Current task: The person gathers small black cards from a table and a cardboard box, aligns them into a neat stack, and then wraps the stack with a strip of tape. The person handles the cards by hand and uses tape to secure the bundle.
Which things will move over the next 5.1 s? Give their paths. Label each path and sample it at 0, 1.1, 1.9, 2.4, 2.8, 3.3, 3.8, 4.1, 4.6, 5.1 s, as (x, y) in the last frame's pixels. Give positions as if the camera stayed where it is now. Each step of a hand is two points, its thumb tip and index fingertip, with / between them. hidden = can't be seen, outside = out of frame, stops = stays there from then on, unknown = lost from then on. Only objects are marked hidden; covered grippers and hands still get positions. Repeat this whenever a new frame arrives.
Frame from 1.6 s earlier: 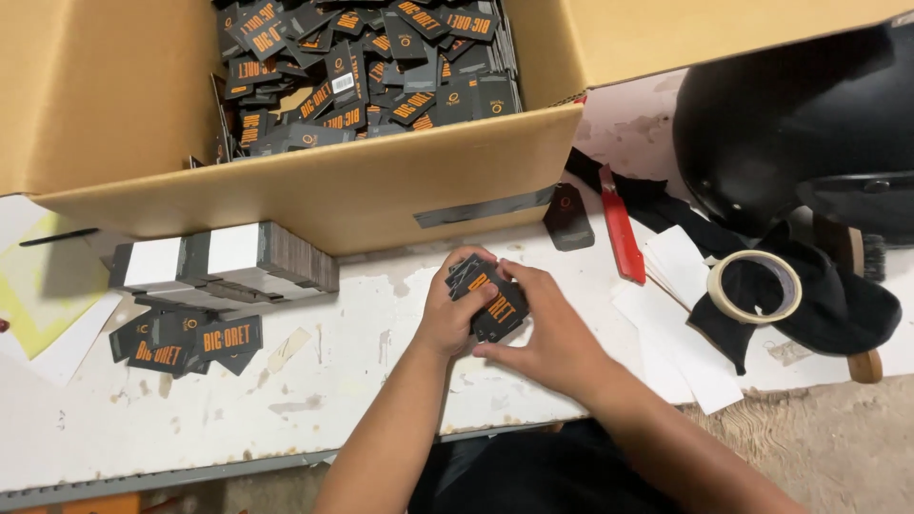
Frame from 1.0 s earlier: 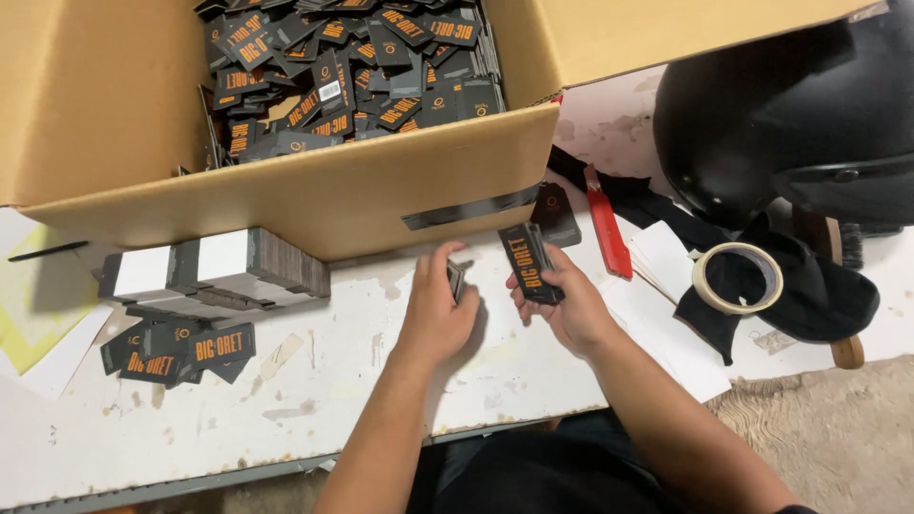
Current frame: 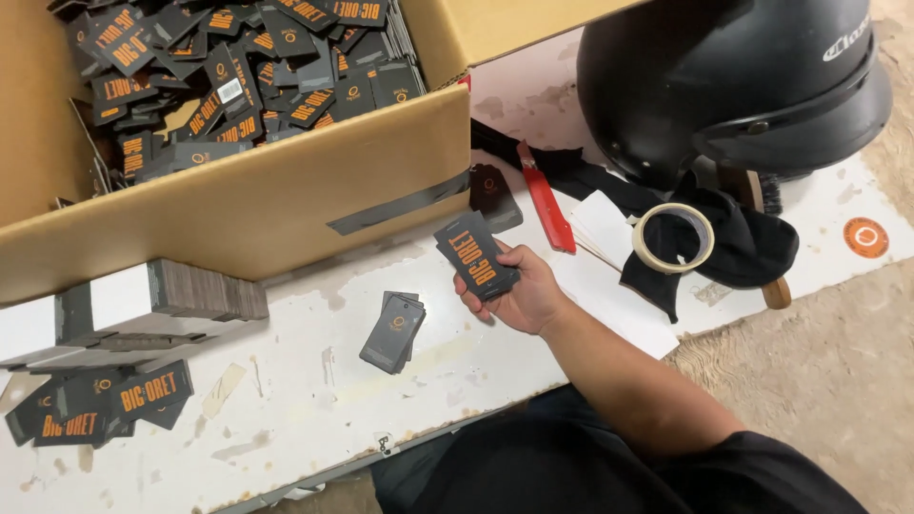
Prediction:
stack of black cards with orange print: (477, 257) (477, 258) (432, 283) (460, 272) (457, 276) (454, 278) (478, 267) (483, 272) (457, 274) (447, 277)
right hand: (501, 260)/(457, 247) (500, 266)/(457, 251) (446, 308)/(451, 261) (494, 262)/(501, 241) (490, 276)/(496, 253) (457, 286)/(474, 254) (477, 262)/(466, 252) (485, 269)/(464, 241) (469, 286)/(475, 251) (471, 277)/(465, 257)

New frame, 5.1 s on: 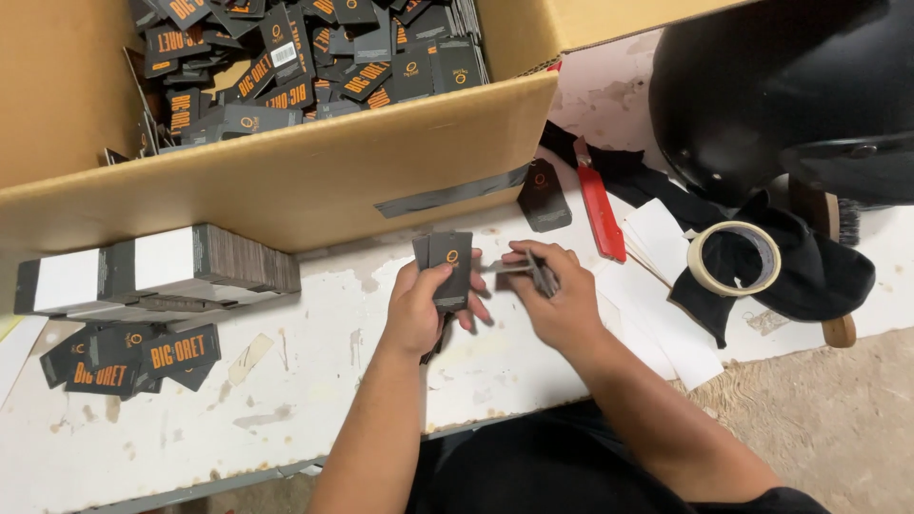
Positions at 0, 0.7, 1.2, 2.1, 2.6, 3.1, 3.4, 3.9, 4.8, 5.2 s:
stack of black cards with orange print: (493, 270) (521, 267) (511, 268) (526, 277) (522, 271) (561, 262) (562, 263) (557, 266) (377, 378) (343, 382)
single black BIG-ORET card: hidden hidden hidden hidden hidden hidden hidden (455, 265) (152, 324) (109, 356)
left hand: (454, 266)/(478, 266) (492, 278)/(482, 251) (483, 289)/(484, 269) (494, 316)/(501, 235) (511, 302)/(489, 244) (467, 295)/(478, 248) (481, 291)/(486, 264) (440, 303)/(434, 280) (174, 361)/(178, 358) (272, 418)/(301, 366)
right hand: (516, 272)/(513, 251) (529, 256)/(522, 264) (524, 264)/(519, 259) (506, 312)/(512, 245) (532, 254)/(521, 237) (531, 268)/(545, 252) (536, 268)/(553, 252) (524, 269)/(529, 251) (356, 391)/(352, 371) (318, 396)/(312, 371)

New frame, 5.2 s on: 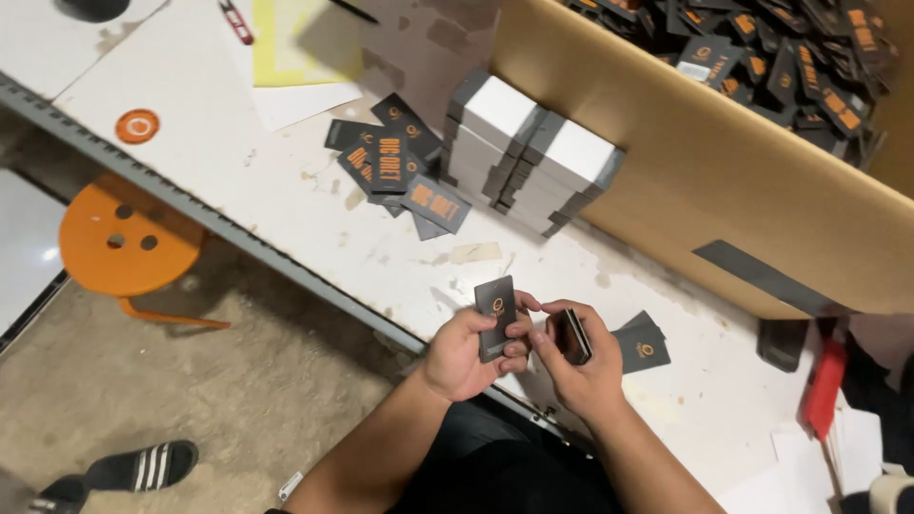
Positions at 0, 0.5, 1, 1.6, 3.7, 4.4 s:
stack of black cards with orange print: (570, 337) (690, 329) (703, 305) (697, 302) (736, 316) (758, 342)
small pile of black cards with round logo: (638, 344) (638, 344) (638, 344) (638, 344) (638, 344) (663, 347)
left hand: (495, 318)/(534, 297) (641, 318)/(652, 289) (670, 307)/(686, 272) (673, 291)/(676, 262) outside (677, 374)/(665, 333)
right hand: (538, 330)/(546, 309) (659, 325)/(681, 293) (707, 304)/(718, 275) (682, 313)/(695, 282) (713, 317)/(761, 268) (777, 320)/(776, 319)

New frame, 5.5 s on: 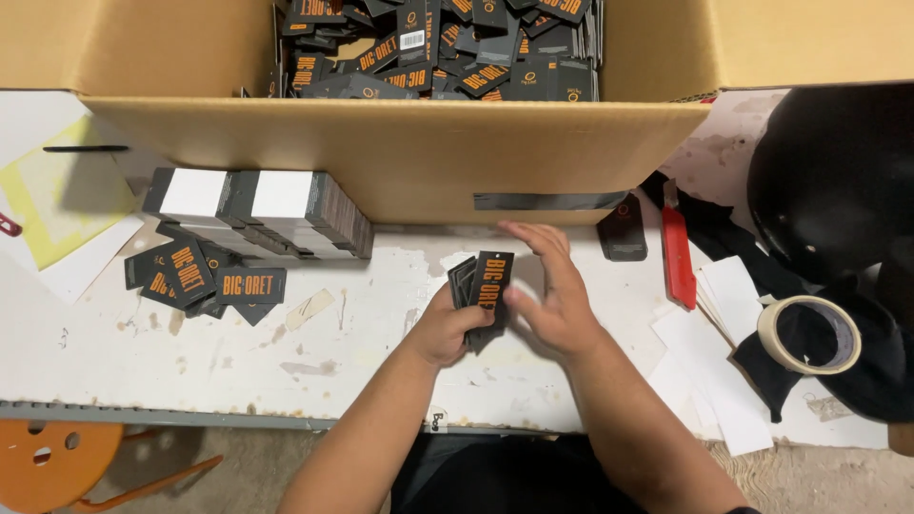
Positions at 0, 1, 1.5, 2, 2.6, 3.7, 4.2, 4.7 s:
stack of black cards with orange print: (483, 294) (484, 310) (486, 306) (494, 288) (489, 288) (499, 286) (480, 325) (492, 340)
white paper strip: (673, 380) (673, 380) (673, 380) (673, 380) (673, 380) (673, 380) (673, 380) (688, 368)
left hand: (491, 324)/(501, 293) (490, 279)/(516, 275) (525, 318)/(520, 274) (505, 307)/(493, 272) (510, 304)/(496, 260) (495, 319)/(471, 251) (582, 367)/(588, 335) (621, 430)/(670, 385)
right hand: (499, 289)/(505, 221) (472, 358)/(487, 244) (464, 349)/(494, 243) (481, 309)/(499, 274) (481, 301)/(501, 280) (502, 288)/(515, 273) (497, 331)/(506, 300) (509, 348)/(514, 313)

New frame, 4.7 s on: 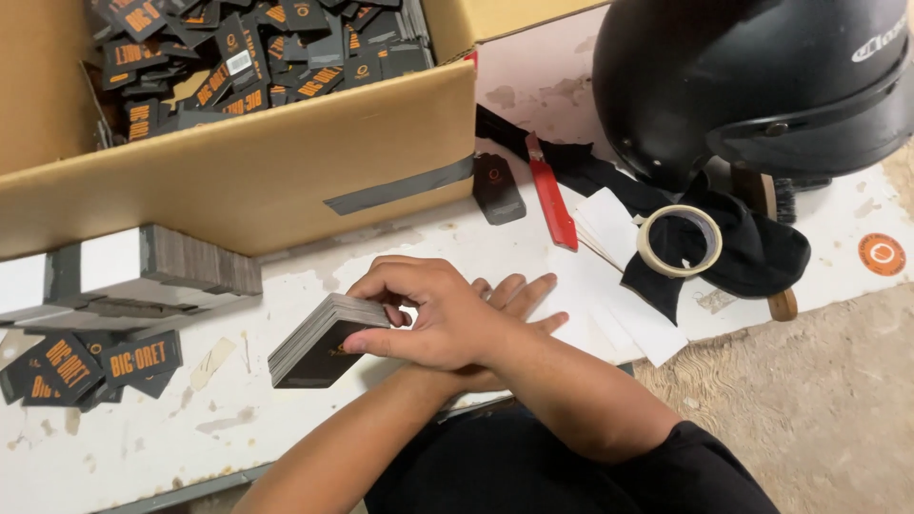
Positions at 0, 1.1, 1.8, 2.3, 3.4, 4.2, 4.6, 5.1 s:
stack of black cards with orange print: (327, 341) (404, 302) (400, 307) (401, 302) (382, 296) (414, 322) (411, 320) (409, 312)
white paper strip: (574, 303) (539, 296) (539, 296) (539, 296) (389, 341) (385, 378) stops
left hand: (530, 379)/(562, 324) (392, 316)/(386, 293) (389, 318)/(383, 291) (386, 321)/(384, 288) (369, 304)/(360, 285) (406, 333)/(401, 312) (399, 330)/(396, 310) (397, 331)/(389, 301)
right hand: (346, 344)/(346, 308) (420, 311)/(415, 280) (425, 309)/(413, 284) (424, 310)/(418, 279) (423, 372)/(427, 343) (434, 333)/(415, 289) (430, 317)/(417, 303) (426, 311)/(416, 292)

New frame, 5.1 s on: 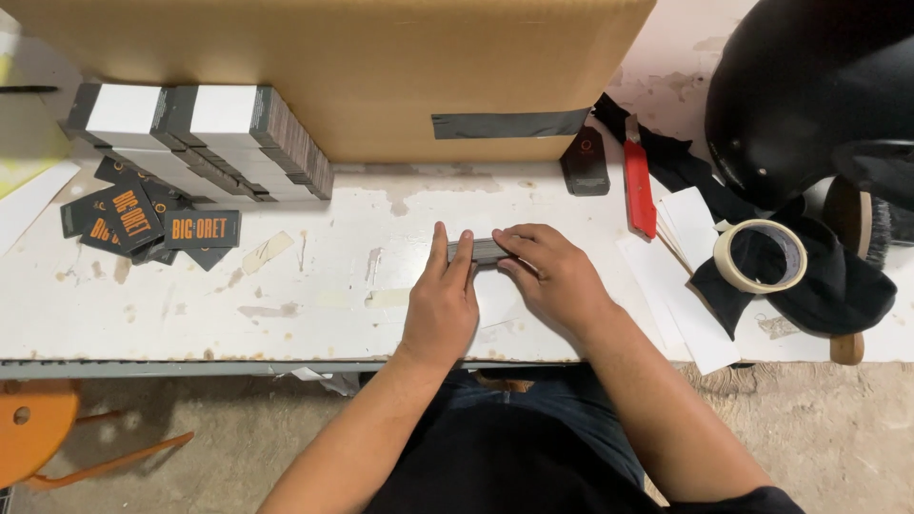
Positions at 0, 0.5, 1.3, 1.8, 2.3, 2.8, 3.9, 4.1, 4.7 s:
white paper strip: (494, 286) (494, 286) (473, 276) (481, 278) (481, 275) (478, 273) (469, 264) stops
left hand: (468, 268)/(467, 238) (470, 292)/(470, 241) (456, 208)/(486, 208) (477, 233)/(484, 215) (479, 231)/(480, 227) (484, 276)/(483, 235) (483, 249)/(490, 226) stops

